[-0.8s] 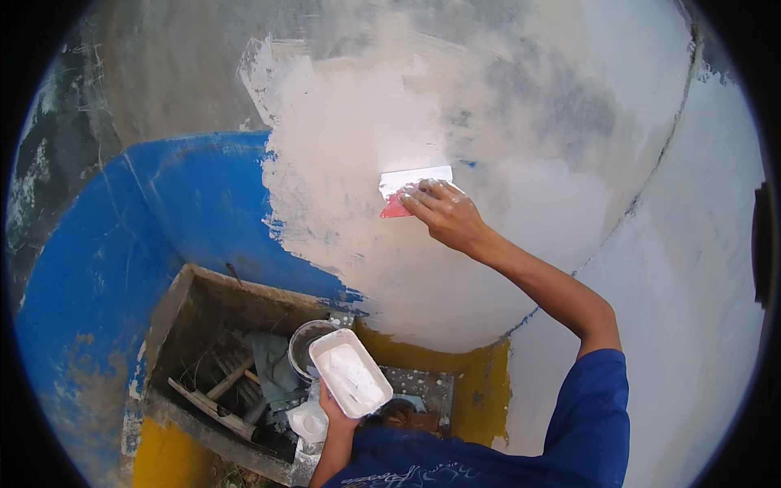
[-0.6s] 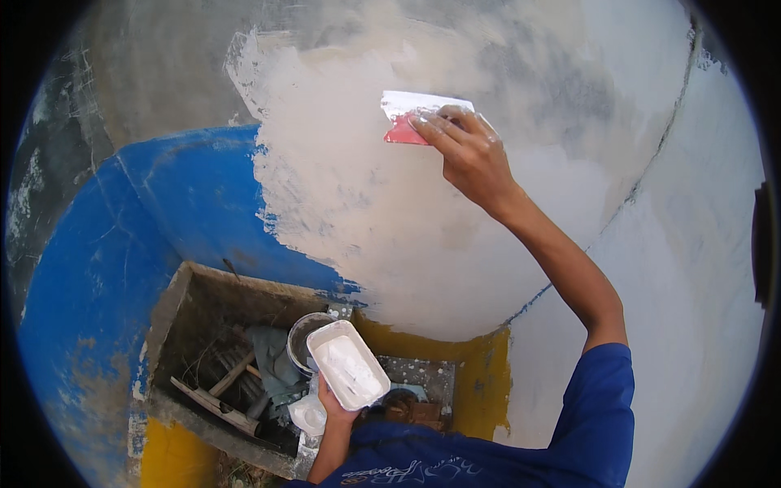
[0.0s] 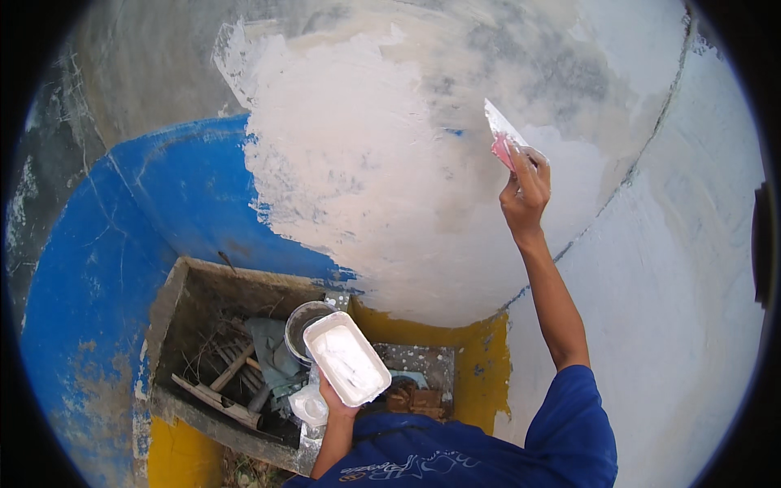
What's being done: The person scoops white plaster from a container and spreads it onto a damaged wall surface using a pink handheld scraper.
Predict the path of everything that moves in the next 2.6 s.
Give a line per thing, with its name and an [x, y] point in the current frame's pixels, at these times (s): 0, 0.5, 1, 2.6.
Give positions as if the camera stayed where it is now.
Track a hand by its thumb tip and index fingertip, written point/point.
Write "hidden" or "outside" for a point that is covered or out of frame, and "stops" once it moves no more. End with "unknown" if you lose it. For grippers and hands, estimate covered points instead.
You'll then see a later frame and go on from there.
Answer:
pink handheld scraper: [509, 138] [449, 158] [423, 263] [400, 331]
white rectangular plaster container: [347, 359] [351, 351] [356, 343] [371, 345]
right hand: [509, 173]/[500, 145] [462, 192]/[443, 168] [429, 275]/[425, 262] [410, 322]/[406, 313]

